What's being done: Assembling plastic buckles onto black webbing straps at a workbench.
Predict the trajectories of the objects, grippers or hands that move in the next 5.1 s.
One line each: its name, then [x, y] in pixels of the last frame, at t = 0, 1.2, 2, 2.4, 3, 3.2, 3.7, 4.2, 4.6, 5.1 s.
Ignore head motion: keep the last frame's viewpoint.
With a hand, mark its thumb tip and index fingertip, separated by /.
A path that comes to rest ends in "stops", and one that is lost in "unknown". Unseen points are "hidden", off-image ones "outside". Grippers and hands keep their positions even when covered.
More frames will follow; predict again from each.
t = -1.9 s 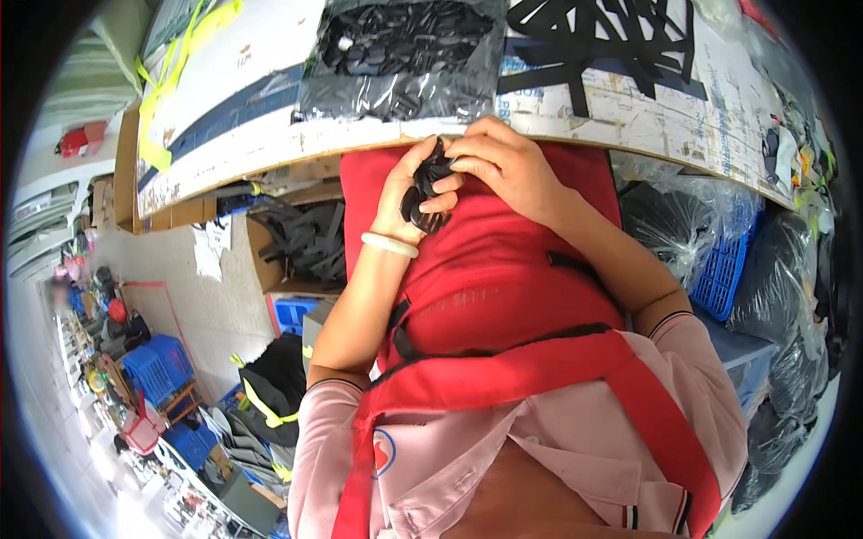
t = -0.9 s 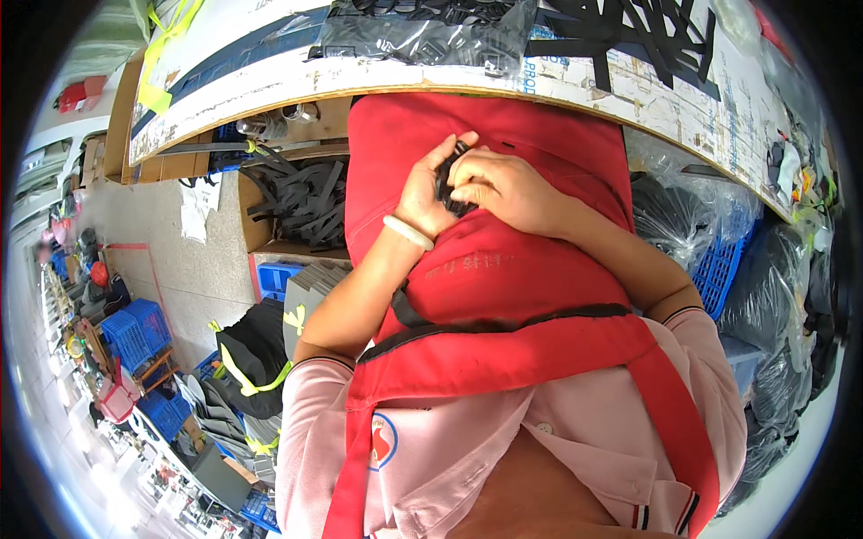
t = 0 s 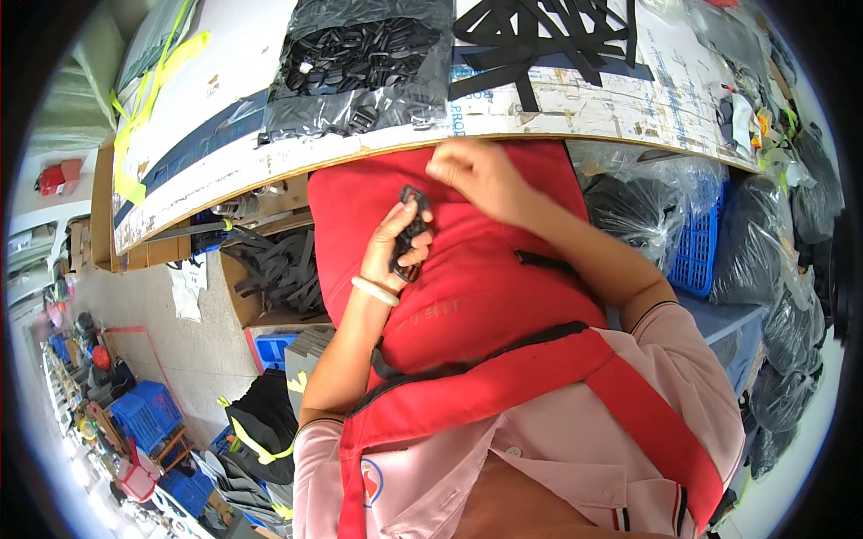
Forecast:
handful of black plastic buckles: [407, 243] [408, 235] [405, 233] [402, 231] [398, 242] [401, 243] [394, 242] [339, 295] [309, 315] [372, 272]
black webbing strap: [485, 81] [476, 230] [468, 227] [464, 225] [455, 217] [452, 221] [425, 212] [368, 242] hidden hidden
black plastic buckle: [414, 199] [427, 191] [422, 198] [413, 195] [412, 195] [412, 198] [408, 197] [352, 248] hidden hidden
left hand: [406, 207]/[415, 206] [427, 209]/[428, 199] [424, 214]/[422, 203] [420, 212]/[415, 202] [398, 206]/[414, 198] [401, 205]/[415, 198] [408, 208]/[407, 198] [334, 261]/[334, 248] [287, 284]/[296, 272] [373, 231]/[379, 221]
right hand: [441, 163]/[442, 162] [448, 205]/[451, 213] [440, 202]/[442, 212] [429, 189]/[423, 185] [425, 199]/[416, 196] [425, 200]/[418, 196] [430, 207]/[434, 195] [412, 167]/[413, 176] [374, 241]/[376, 245] [402, 213]/[407, 225]

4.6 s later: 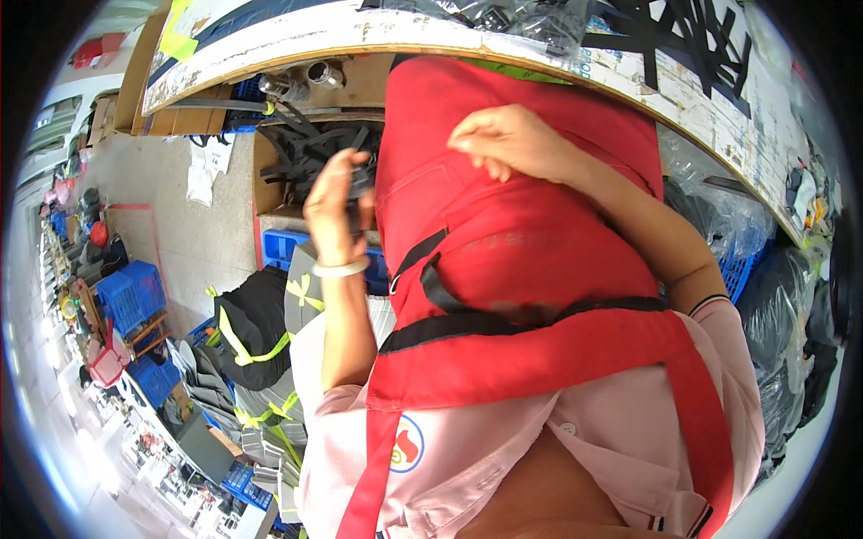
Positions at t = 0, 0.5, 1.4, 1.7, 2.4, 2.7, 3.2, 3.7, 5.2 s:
handful of black plastic buckles: [356, 205] [448, 176] [470, 160] [481, 152] [472, 154] [472, 157] [467, 156] [309, 217] [460, 167]
black webbing strap: hidden [620, 39] [585, 124] [567, 160] [548, 153] [538, 142] [520, 135] [368, 140] hidden
black webbing strap: hidden hidden hidden [649, 61] [649, 61] [649, 61] [649, 61] [649, 61] [626, 61]
black plastic buckle: hidden [494, 132] [499, 107] [511, 106] [503, 102] [503, 109] [503, 116] [309, 151] hidden
left hand: [342, 164]/[356, 154] [464, 133]/[471, 126] [498, 125]/[503, 133] [512, 129]/[516, 124] [498, 124]/[500, 114] [490, 110]/[499, 113] [497, 125]/[498, 111] [301, 176]/[299, 162] [464, 125]/[479, 131]
right hand: [463, 142]/[460, 150] [504, 124]/[502, 140] [579, 98]/[577, 87] [537, 116]/[527, 129] [525, 100]/[505, 103] [523, 122]/[520, 111] [524, 114]/[527, 132] [502, 107]/[500, 116] [624, 114]/[626, 90]

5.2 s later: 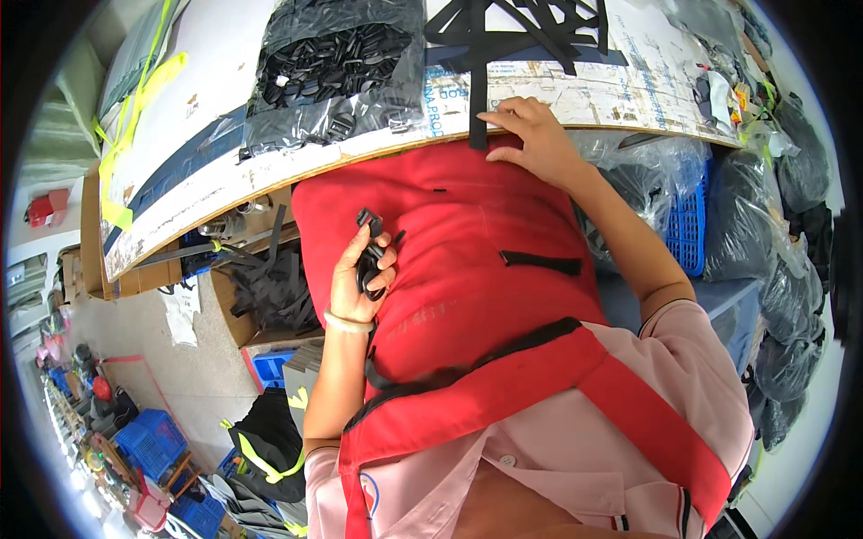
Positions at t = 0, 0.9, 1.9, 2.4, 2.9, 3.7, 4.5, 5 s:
handful of black plastic buckles: [369, 267] [367, 248] [373, 258] [374, 265] [253, 362] [376, 294] [385, 272] [365, 239]
black webbing strap: [477, 94] [432, 238] [393, 218] [390, 223] [297, 262] hidden hidden hidden
black webbing strap: hidden [484, 65] [484, 65] [484, 65] [484, 65] [484, 65] [492, 76] [438, 249]
black plastic buckle: [369, 222] [381, 209] [381, 215] [388, 222] hidden hidden hidden hidden
black plastic buckle: hidden hidden hidden hidden hidden [372, 239] [386, 223] [388, 202]
left hand: [358, 229]/[373, 229] [384, 223]/[379, 209] [376, 217]/[380, 211] [382, 228]/[384, 220] [222, 337]/[229, 320] [361, 250]/[382, 235] [373, 230]/[388, 239] [391, 219]/[393, 209]
right hand: [497, 145]/[490, 121] [401, 215]/[403, 230] [401, 224]/[414, 225] [402, 214]/[412, 230] [378, 232]/[378, 234] [384, 229]/[389, 243] [479, 105]/[479, 93] [415, 220]/[423, 228]

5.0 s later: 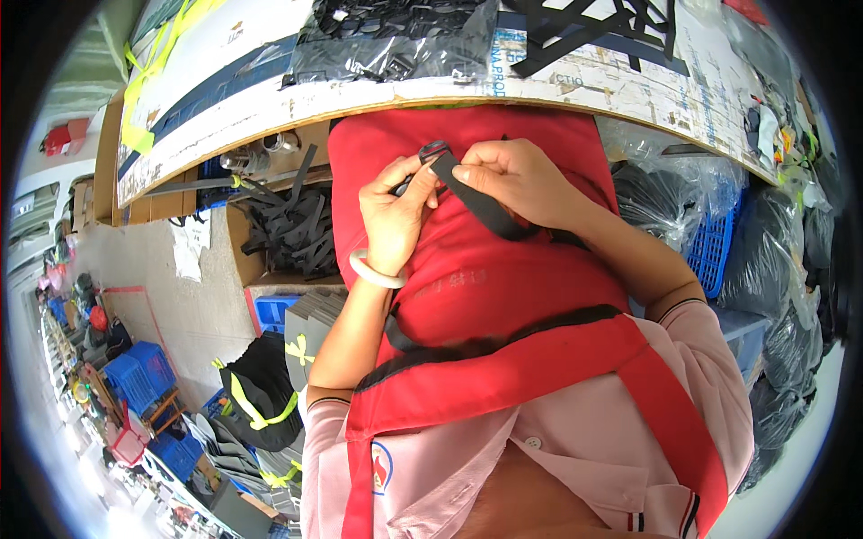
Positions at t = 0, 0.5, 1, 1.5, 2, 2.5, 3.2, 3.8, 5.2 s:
handful of black plastic buckles: [403, 187] [406, 196] [410, 204] [391, 194] [240, 301] [374, 193] [391, 199] [401, 200] [395, 195]
black webbing strap: [485, 208] [477, 190] [435, 168] [430, 173] [346, 211] hidden hidden hidden hidden
black webbing strap: [556, 50] [556, 50] [556, 50] [556, 50] [543, 55] [473, 180] [456, 180] [462, 192] [434, 174]
left hand: [435, 170]/[438, 161] [437, 180]/[434, 166] [419, 161]/[424, 156] [420, 174]/[423, 163] [218, 280]/[224, 264] [346, 145]/[365, 148] [422, 184]/[429, 182] [423, 184]/[419, 174] [421, 177]/[426, 172]
right hand: [462, 175]/[468, 185] [449, 149]/[442, 156] [453, 165]/[448, 158] [445, 160]/[451, 173] [512, 91]/[514, 70] [451, 206]/[436, 185] [437, 165]/[431, 164] [432, 161]/[421, 149] [439, 170]/[431, 158]

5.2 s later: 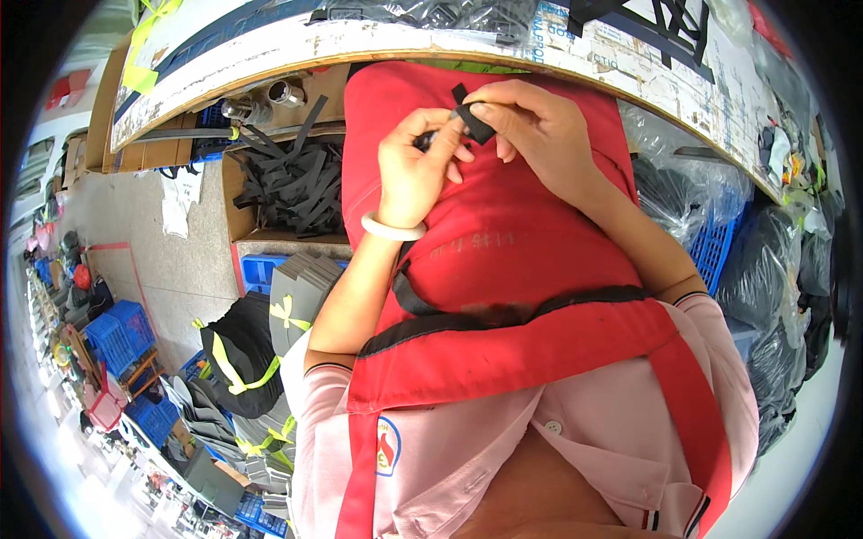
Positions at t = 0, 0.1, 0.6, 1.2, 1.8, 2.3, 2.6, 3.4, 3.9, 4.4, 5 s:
handful of black plastic buckles: [423, 140] [410, 139] [399, 154] [414, 165] [426, 174] [451, 153] [450, 156] [453, 117] [448, 133] [454, 136] [432, 125]
black webbing strap: [475, 121] [472, 130] [456, 144] hidden hidden hidden hidden hidden hidden hidden hidden
black webbing strap: hidden hidden hidden hidden hidden hidden hidden [556, 165] [533, 148] [498, 109] [487, 117]
black webbing strap: hidden hidden hidden hidden [591, 7] [574, 34] [592, 66] [582, 51] stops
black webbing strap: hidden hidden hidden hidden hidden [636, 21] [641, 47] [625, 41] stops
black plastic buckle: [458, 117] [450, 115] [450, 137] hidden hidden hidden hidden hidden hidden hidden hidden
black plastic buckle: hidden hidden hidden hidden hidden [468, 130] [466, 129] [497, 95] [477, 91] [479, 91] [481, 102]
left hand: [455, 126]/[459, 122] [449, 122]/[453, 119] [437, 137]/[441, 124] [382, 161]/[379, 132] [428, 140]/[447, 161] [460, 121]/[463, 141] [452, 121]/[464, 134] [489, 110]/[493, 107] [478, 114]/[478, 102] [470, 99]/[476, 100] [472, 110]/[473, 101]
right hand: [484, 115]/[475, 104] [481, 124]/[477, 107] [468, 126]/[468, 143] [422, 165]/[420, 171] [467, 142]/[454, 132] [562, 6]/outside [588, 39]/[595, 18] [536, 113]/[532, 123] [505, 97]/[495, 107] [513, 103]/[506, 99] [498, 120]/[501, 103]

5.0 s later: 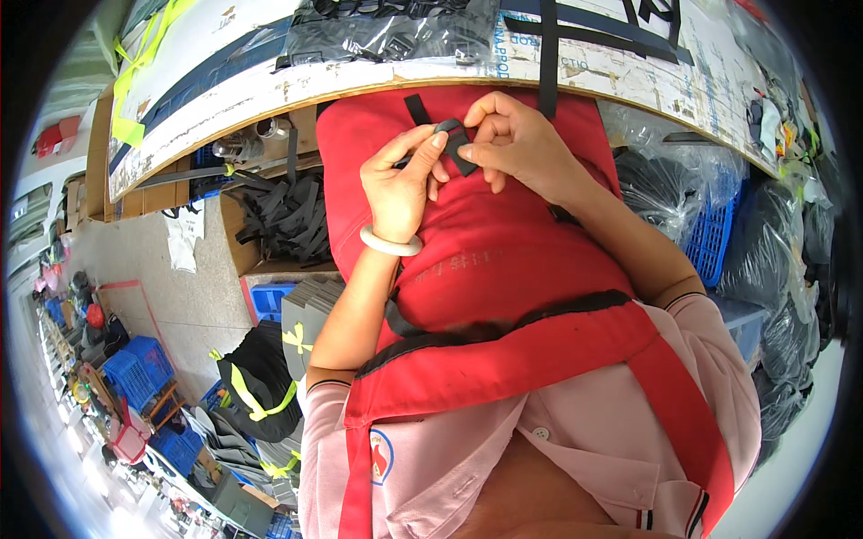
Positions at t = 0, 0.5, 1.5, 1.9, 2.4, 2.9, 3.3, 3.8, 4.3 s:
black webbing strap: [456, 146] [400, 180] hidden hidden hidden hidden hidden hidden hidden
black webbing strap: [549, 57] [549, 57] [439, 162] [448, 182] [451, 174] [457, 197] [467, 196] stops
black plastic buckle: [448, 131] [369, 220] hidden hidden hidden hidden hidden hidden hidden
black plastic buckle: hidden hidden [403, 169] [405, 160] [410, 147] [414, 149] [417, 153] [423, 159] [408, 155]
left hand: [440, 140]/[440, 130] [342, 220]/[350, 205] [413, 168]/[413, 162] [414, 169]/[414, 155] [418, 165]/[414, 152] [414, 163]/[406, 151] [417, 169]/[412, 154] [419, 173]/[418, 160] [416, 170]/[416, 163]
right hand: [465, 148]/[468, 129] [467, 129]/[465, 131] [442, 159]/[442, 164] [443, 169]/[446, 180] [439, 149]/[438, 166] [432, 146]/[424, 143] [429, 152]/[426, 130] [429, 142]/[425, 132] [428, 152]/[421, 141]

